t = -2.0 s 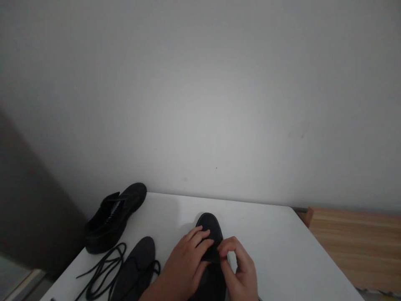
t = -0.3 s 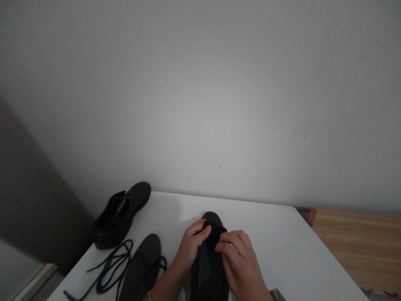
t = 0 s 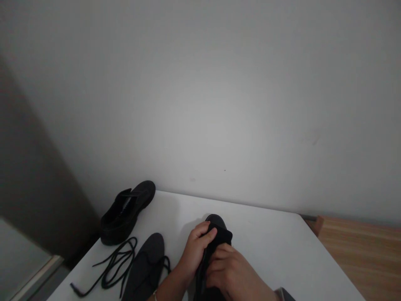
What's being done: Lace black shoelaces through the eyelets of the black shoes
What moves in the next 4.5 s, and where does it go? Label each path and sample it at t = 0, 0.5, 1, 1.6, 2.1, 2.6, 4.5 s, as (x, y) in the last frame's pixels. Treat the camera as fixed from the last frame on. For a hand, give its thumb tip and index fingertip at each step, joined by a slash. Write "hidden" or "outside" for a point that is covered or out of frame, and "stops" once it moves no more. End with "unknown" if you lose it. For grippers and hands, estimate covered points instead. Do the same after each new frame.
black leather shoe: (210, 255) (210, 256) (211, 255) (210, 255) (214, 258) (213, 278) (213, 278)
dark gray insole: hidden hidden hidden hidden (220, 266) (213, 264) outside
left hand: (219, 228)/(220, 230) (219, 229)/(219, 233) (219, 228)/(219, 232) (219, 229)/(219, 233) (219, 227)/(219, 232) (225, 262)/(226, 254) outside
right hand: (202, 280)/(204, 293) (208, 288)/(205, 290) (202, 278)/(205, 283) (210, 288)/(209, 286) (228, 251)/(228, 252) (219, 251)/(222, 255) (221, 249)/(213, 252)

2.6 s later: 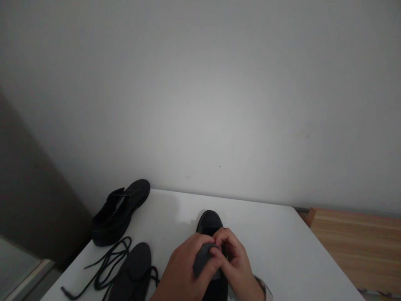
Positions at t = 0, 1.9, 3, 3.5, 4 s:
black leather shoe: (212, 242) (212, 242) (212, 242) (206, 268) (168, 226)
dark gray insole: (206, 261) outside (84, 294) stops
left hand: (218, 257)/(220, 249) outside outside/(185, 289) outside (164, 253)/(152, 264)
right hand: (213, 247)/(217, 251) (215, 245)/(207, 248) (236, 229)/(231, 227) (236, 228)/(231, 226) (233, 229)/(227, 227)

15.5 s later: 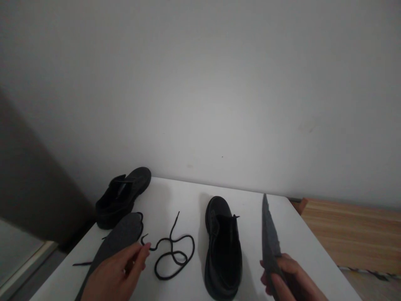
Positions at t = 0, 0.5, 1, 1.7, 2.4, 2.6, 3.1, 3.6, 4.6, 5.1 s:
black leather shoe: (222, 248) (222, 242) (222, 238) (223, 238) (223, 239) (222, 238) (220, 237) (219, 236) (220, 239) (222, 238)
dark gray insole: hidden hidden hidden (234, 257) (239, 258) (241, 269) (237, 272) (237, 271) hidden hidden
left hand: (150, 252)/(144, 263) (223, 276)/(228, 266) (226, 281)/(226, 266) (227, 281)/(223, 265) (228, 282)/(223, 267) (231, 283)/(224, 267) (232, 282)/(225, 265) (230, 281)/(225, 267) (226, 277)/(222, 262) (225, 278)/(222, 266)

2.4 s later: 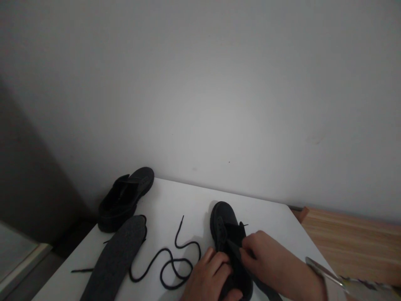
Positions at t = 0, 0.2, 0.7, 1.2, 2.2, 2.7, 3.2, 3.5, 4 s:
dark gray insole: (251, 269) (253, 281) (247, 283) (247, 282) hidden hidden hidden hidden hidden
left hand: (238, 294)/(232, 277) (240, 295)/(232, 277) (243, 294)/(233, 275) (242, 294)/(234, 278) (236, 289)/(232, 273) (234, 290)/(232, 277) (239, 294)/(229, 285) stops
right hand: (244, 250)/(248, 268) (236, 239)/(236, 253) (232, 247)/(231, 253) (230, 251)/(233, 264) (237, 254)/(229, 259) (245, 290)/(235, 291) (233, 244)/(229, 249) (226, 250)/(229, 256) (228, 258)/(232, 261)

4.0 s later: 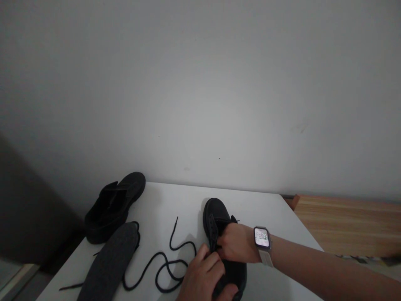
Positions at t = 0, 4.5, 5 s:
black leather shoe: (222, 247) (232, 258) (232, 258)
black shoelace: (167, 263) (242, 237) (250, 255)
right hand: (223, 253)/(228, 256) (378, 249)/outside (281, 211)/(282, 208)

